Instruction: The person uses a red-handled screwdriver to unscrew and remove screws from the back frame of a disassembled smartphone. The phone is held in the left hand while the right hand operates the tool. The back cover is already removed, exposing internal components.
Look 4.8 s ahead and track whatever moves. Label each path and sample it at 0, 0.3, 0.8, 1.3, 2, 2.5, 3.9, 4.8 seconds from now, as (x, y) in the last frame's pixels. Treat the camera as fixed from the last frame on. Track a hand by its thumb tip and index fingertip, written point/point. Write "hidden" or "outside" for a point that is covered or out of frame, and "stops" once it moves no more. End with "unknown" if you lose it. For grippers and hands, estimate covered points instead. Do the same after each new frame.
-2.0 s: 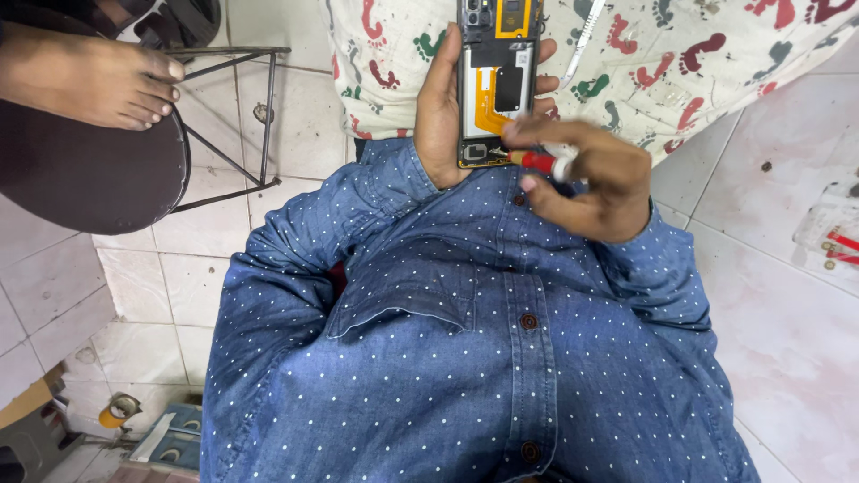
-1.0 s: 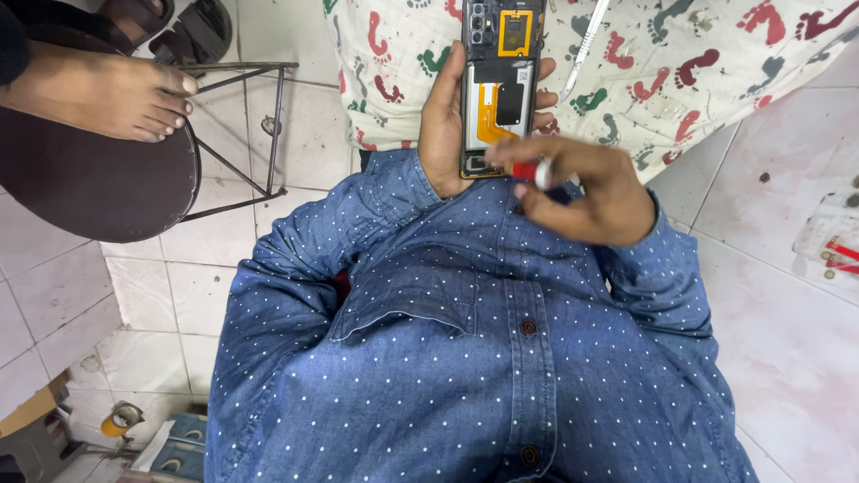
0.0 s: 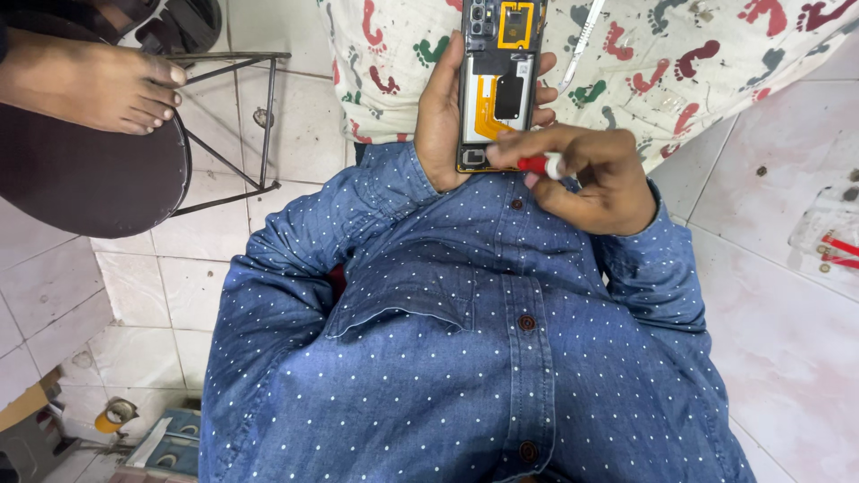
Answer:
red-handled screwdriver: (533, 164) (530, 154) (550, 146) (549, 124) (582, 153) (554, 182) (547, 178) (554, 182)
left hand: (447, 37)/(528, 32) (447, 34)/(524, 31) (448, 34)/(531, 31) (444, 38)/(530, 30) (443, 35)/(526, 27) (446, 41)/(529, 35) (453, 40)/(533, 41) (458, 39)/(541, 47)
right hand: (526, 179)/(573, 163) (525, 176)/(580, 150) (553, 155)/(616, 126) (555, 117)/(608, 92) (572, 155)/(659, 153) (535, 182)/(584, 205) (538, 194)/(577, 200) (533, 195)/(596, 199)

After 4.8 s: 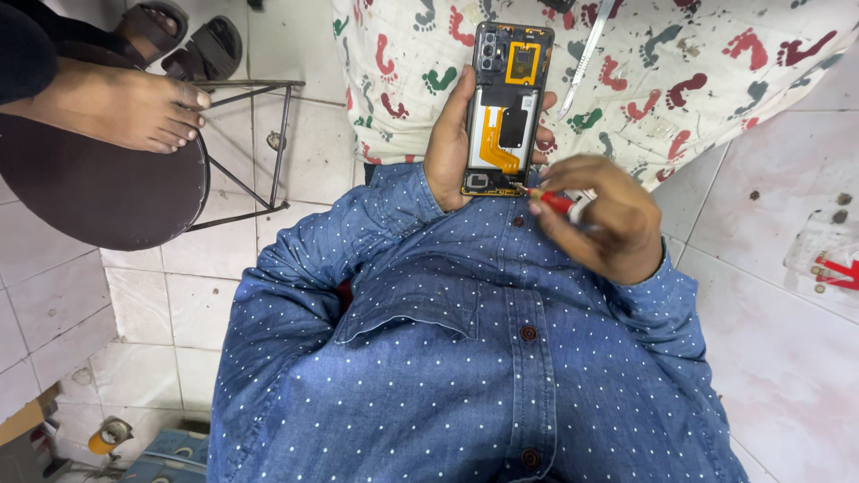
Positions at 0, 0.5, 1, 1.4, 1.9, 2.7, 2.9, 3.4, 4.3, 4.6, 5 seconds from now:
red-handled screwdriver: (550, 199) (557, 192) (554, 189) (551, 192) (553, 177) (589, 153) (590, 168) (594, 176) (558, 209) (556, 211) (549, 213)
left hand: (462, 71)/(538, 79) (462, 68)/(540, 72) (460, 68)/(539, 76) (457, 66)/(534, 69) (458, 66)/(537, 70) (448, 64)/(528, 61) (447, 67)/(526, 61) (454, 65)/(535, 65) stops
right hand: (531, 211)/(589, 214) (532, 211)/(591, 211) (539, 209)/(593, 201) (533, 197)/(595, 187) (530, 195)/(596, 178) (589, 155)/(650, 141) (587, 172)/(663, 161) (579, 179)/(658, 172) (541, 222)/(593, 224) (540, 217)/(585, 218) (540, 236)/(582, 232)

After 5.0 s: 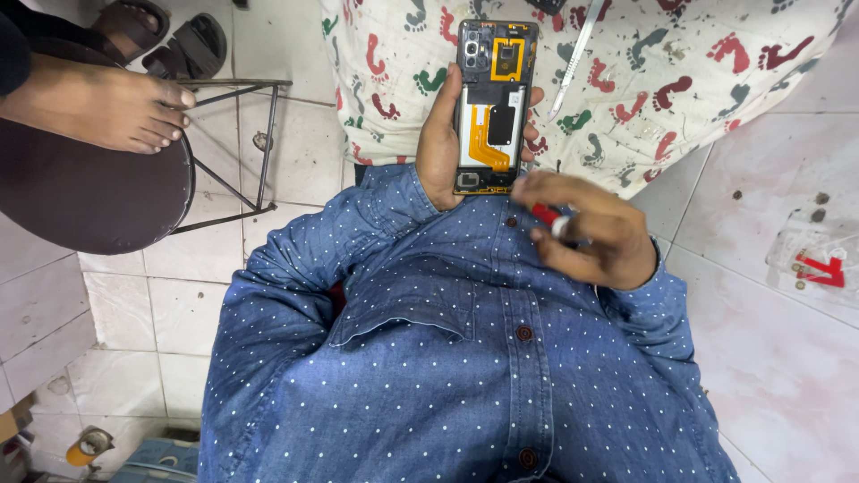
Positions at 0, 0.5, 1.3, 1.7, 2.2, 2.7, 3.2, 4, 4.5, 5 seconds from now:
red-handled screwdriver: (544, 213) (549, 220) (556, 210) (556, 198) (554, 205) (552, 210) (556, 219) (568, 162) (568, 172) (549, 193)
right hand: (534, 236)/(576, 232) (537, 229)/(585, 232) (547, 216)/(590, 218) (537, 212)/(588, 214) (536, 220)/(598, 224) (539, 222)/(597, 228) (538, 222)/(597, 222) (578, 164)/(620, 118) (566, 173)/(628, 158) (542, 199)/(606, 194)

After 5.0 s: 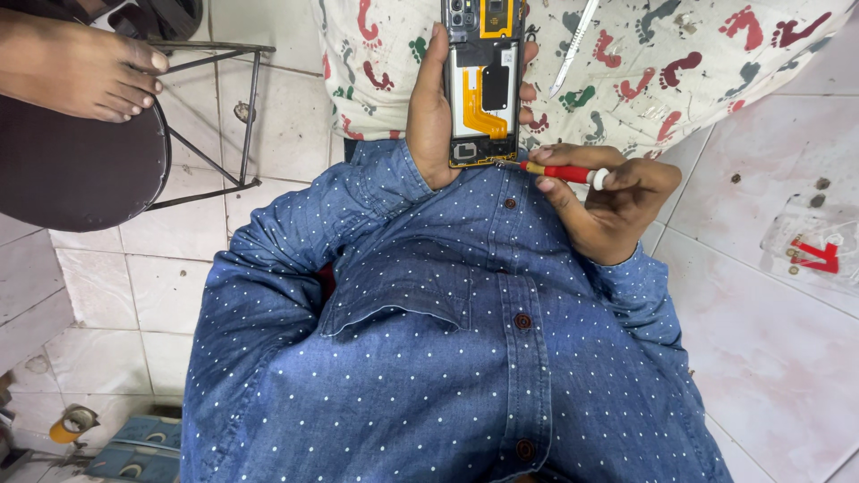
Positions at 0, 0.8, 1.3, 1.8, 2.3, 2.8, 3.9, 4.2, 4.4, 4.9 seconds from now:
smartphone with exposed internals: (483, 75) (487, 79) (487, 79) (489, 78) (488, 78) (489, 78) (498, 71) (499, 72) stops
red-handled screwdriver: (556, 172) (526, 196) (541, 188) (559, 171) (538, 191) (553, 173) (551, 188) (552, 189) (546, 203) (549, 210)
left hand: (433, 30)/(518, 30) (438, 33)/(520, 33) (439, 33)/(521, 35) (438, 30)/(523, 28) (439, 30)/(523, 33) (438, 29)/(524, 30) (448, 21)/(532, 25) (447, 16)/(538, 23) (452, 19)/(539, 26) (455, 13)/(545, 13)
right hand: (547, 178)/(616, 173) (501, 200)/(544, 210) (508, 191)/(573, 199) (533, 168)/(615, 179) (518, 191)/(583, 196) (529, 177)/(604, 184) (526, 211)/(592, 200) (524, 219)/(593, 207) (532, 227)/(580, 217) (528, 221)/(574, 213)

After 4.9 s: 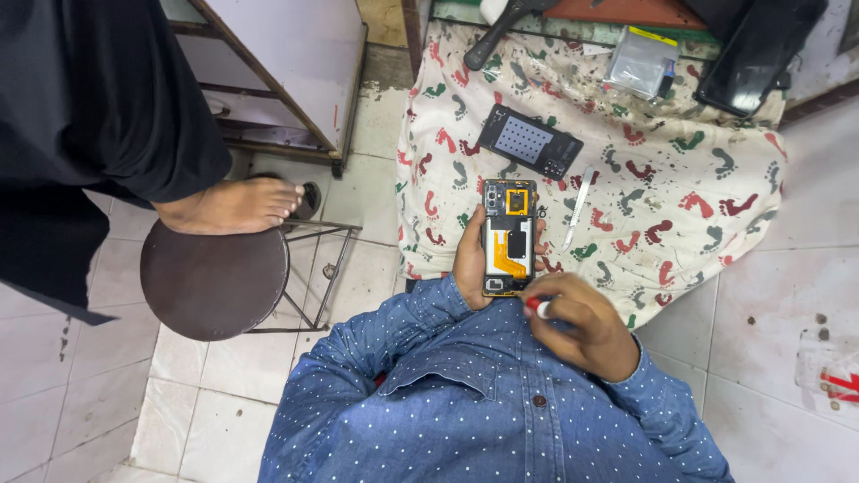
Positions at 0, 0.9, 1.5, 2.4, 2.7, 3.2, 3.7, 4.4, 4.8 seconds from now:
smartphone with exposed internals: (509, 237) (511, 238) (511, 231) (514, 214) (512, 214) (506, 208) (513, 210) (514, 216) (509, 221)
red-handled screwdriver: (534, 305) (534, 302) (540, 291) (547, 275) (544, 277) (548, 285) (561, 291) (592, 262) (575, 268)
left hand: (476, 205)/(530, 205) (479, 205)/(533, 207) (477, 201)/(535, 206) (474, 182)/(537, 182) (473, 183)/(536, 184) (466, 179)/(530, 174) (469, 180)/(534, 175) (473, 182)/(533, 175) (467, 201)/(530, 193)
right hand: (525, 318)/(546, 302) (529, 320)/(551, 301) (532, 310)/(563, 293) (531, 295)/(571, 276) (529, 293)/(569, 280) (540, 295)/(578, 287) (538, 295)/(582, 298) (590, 262)/(639, 252) (586, 262)/(622, 253)

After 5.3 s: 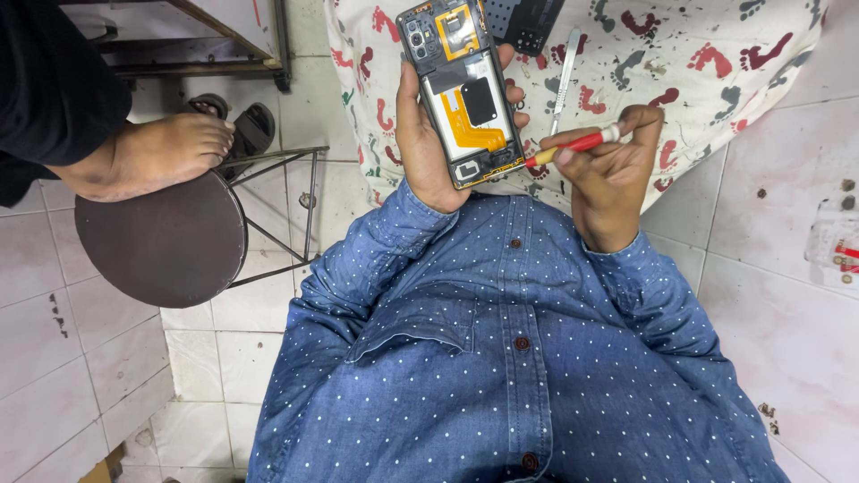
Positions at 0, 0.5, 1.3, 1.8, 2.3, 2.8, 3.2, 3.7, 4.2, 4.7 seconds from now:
smartphone with exposed internals: (462, 94) (462, 90) (461, 90) (458, 91) (455, 91) (451, 92) (451, 91) (460, 94) (469, 117) (457, 128)
red-handled screwdriver: (558, 150) (560, 151) (563, 144) (557, 150) (559, 146) (559, 145) (559, 144) (599, 127) (553, 138) (535, 132)
left hand: (400, 69)/(488, 43) (399, 67)/(485, 38) (397, 66)/(483, 36) (395, 68)/(479, 36) (390, 68)/(477, 38) (387, 70)/(473, 38) (387, 68)/(475, 39) (390, 74)/(493, 56) (401, 91)/(500, 81) (400, 133)/(499, 56)
right hand: (565, 150)/(620, 128) (568, 149)/(625, 124) (567, 150)/(622, 120) (558, 153)/(616, 123) (565, 149)/(617, 115) (563, 149)/(617, 118) (564, 148)/(619, 118) (599, 111)/(640, 78) (543, 147)/(545, 110) (538, 144)/(543, 108)

